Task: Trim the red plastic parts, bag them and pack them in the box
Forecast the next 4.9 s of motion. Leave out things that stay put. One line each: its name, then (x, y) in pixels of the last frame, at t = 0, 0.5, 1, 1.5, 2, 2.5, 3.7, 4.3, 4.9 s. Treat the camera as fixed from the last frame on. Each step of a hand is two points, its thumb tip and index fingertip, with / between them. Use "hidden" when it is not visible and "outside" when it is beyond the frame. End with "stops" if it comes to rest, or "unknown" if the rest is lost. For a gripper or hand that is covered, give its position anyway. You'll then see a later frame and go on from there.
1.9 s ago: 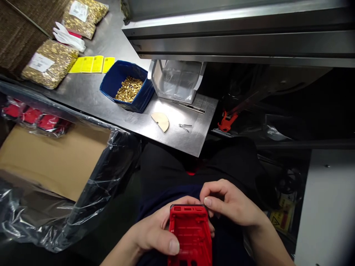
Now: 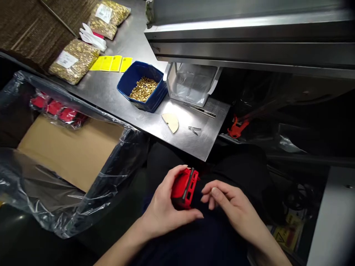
red and black plastic housing: (185, 188) (184, 189) (183, 197) (194, 193) (186, 193) (184, 194) (189, 187) (187, 188) (182, 183)
left hand: (200, 217)/(187, 168) (173, 170)/(183, 166) (172, 170)/(192, 176) (180, 188)/(191, 171) (175, 202)/(185, 167) (179, 209)/(181, 172) (197, 215)/(187, 169) (186, 184)/(187, 168) (180, 169)/(186, 173)
right hand: (210, 188)/(202, 193) (206, 196)/(202, 195) (192, 219)/(185, 215) (206, 188)/(196, 194) (207, 203)/(197, 202) (201, 210)/(190, 202) (203, 186)/(189, 188) (194, 204)/(189, 206) (188, 204)/(185, 200)

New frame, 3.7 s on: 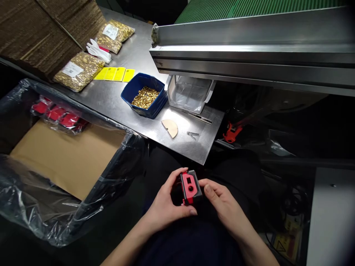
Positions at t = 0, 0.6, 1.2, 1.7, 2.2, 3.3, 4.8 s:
red and black plastic housing: (190, 187) (188, 188) (183, 185) (183, 191) (200, 185) (155, 177) (172, 199)
half-round wooden scraper: (170, 128) (170, 128) (170, 128) (170, 128) (170, 128) (170, 128) (182, 197)
left hand: (198, 214)/(187, 170) (187, 184)/(187, 170) (181, 171)/(186, 176) (177, 177)/(182, 181) (183, 177)/(191, 186) (144, 159)/(160, 161) (170, 176)/(180, 178)
right hand: (203, 185)/(190, 188) (195, 203)/(190, 205) (189, 205)/(186, 201) (188, 209)/(187, 211) (207, 171)/(202, 175) (181, 169)/(177, 169) (189, 204)/(190, 207)

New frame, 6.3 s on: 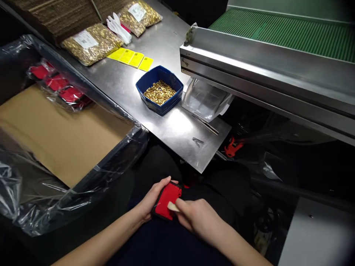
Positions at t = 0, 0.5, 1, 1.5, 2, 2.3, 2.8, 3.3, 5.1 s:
red and black plastic housing: (168, 202) (167, 202) (167, 200) (166, 199) (169, 200) (168, 199) (167, 200) (149, 199) (129, 196)
half-round wooden scraper: (174, 207) (178, 209) (180, 197) (175, 195) (174, 205) (176, 205) (178, 190) (170, 131) (170, 131)
left hand: (170, 175)/(179, 183) (169, 176)/(178, 183) (169, 175)/(177, 183) (170, 175)/(178, 184) (171, 174)/(179, 183) (171, 174)/(179, 183) (173, 174)/(180, 185) (145, 179)/(158, 176) (135, 204)/(135, 173)
right hand: (181, 210)/(182, 211) (182, 210)/(181, 212) (181, 205)/(181, 207) (180, 205)/(180, 206) (177, 204)/(178, 205) (181, 209)/(180, 208) (182, 198)/(183, 198) (219, 134)/(214, 132) unknown

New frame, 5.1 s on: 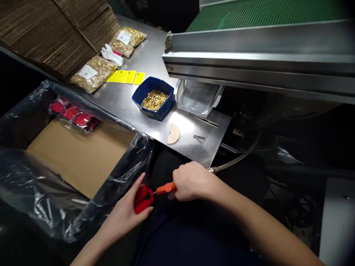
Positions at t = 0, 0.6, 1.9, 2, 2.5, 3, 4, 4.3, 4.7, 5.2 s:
red and black plastic housing: (143, 199) (159, 195) (191, 146) (191, 145) (190, 146) (190, 146) (196, 144) (174, 183) (183, 182) (190, 171)
orange air blow gun: hidden (237, 149) hidden hidden (237, 136) stops
small clear plastic bag: hidden hidden (187, 101) (188, 101) (184, 107) (193, 125) (165, 170) (171, 169) (181, 167) (188, 163)
left hand: (148, 205)/(145, 177) (153, 177)/(161, 171) (185, 140)/(184, 133) (181, 140)/(181, 133) (184, 104)/(187, 105) (184, 121)/(180, 123) (158, 167)/(152, 181) unknown

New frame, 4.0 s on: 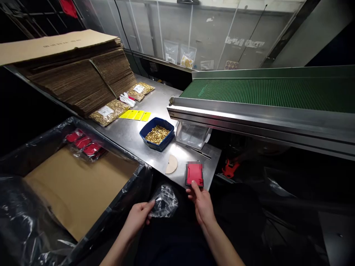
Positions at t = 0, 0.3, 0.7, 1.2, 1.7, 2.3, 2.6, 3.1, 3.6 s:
red and black plastic housing: (194, 174) (172, 216) (182, 215) (189, 203) (187, 208) (184, 211) (186, 206) (190, 206) (187, 220)
small clear plastic bag: (164, 202) (171, 200) (180, 197) (187, 193) (186, 199) (184, 202) (185, 200) (193, 204) (191, 221)
right hand: (191, 181)/(190, 184) (188, 235)/(181, 229) (185, 225)/(185, 229) (189, 215)/(187, 216) (189, 221)/(188, 226) (189, 227)/(188, 230) (191, 225)/(190, 228) (193, 213)/(190, 220) (194, 210)/(186, 228)

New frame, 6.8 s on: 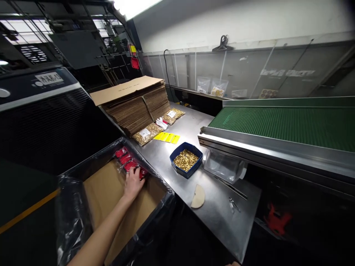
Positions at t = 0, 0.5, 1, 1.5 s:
pinch of brass inserts: hidden hidden (185, 153) (214, 185)
left hand: (143, 177)/(140, 169) (176, 162)/(175, 162) (190, 155)/(187, 155) (217, 183)/(211, 180)

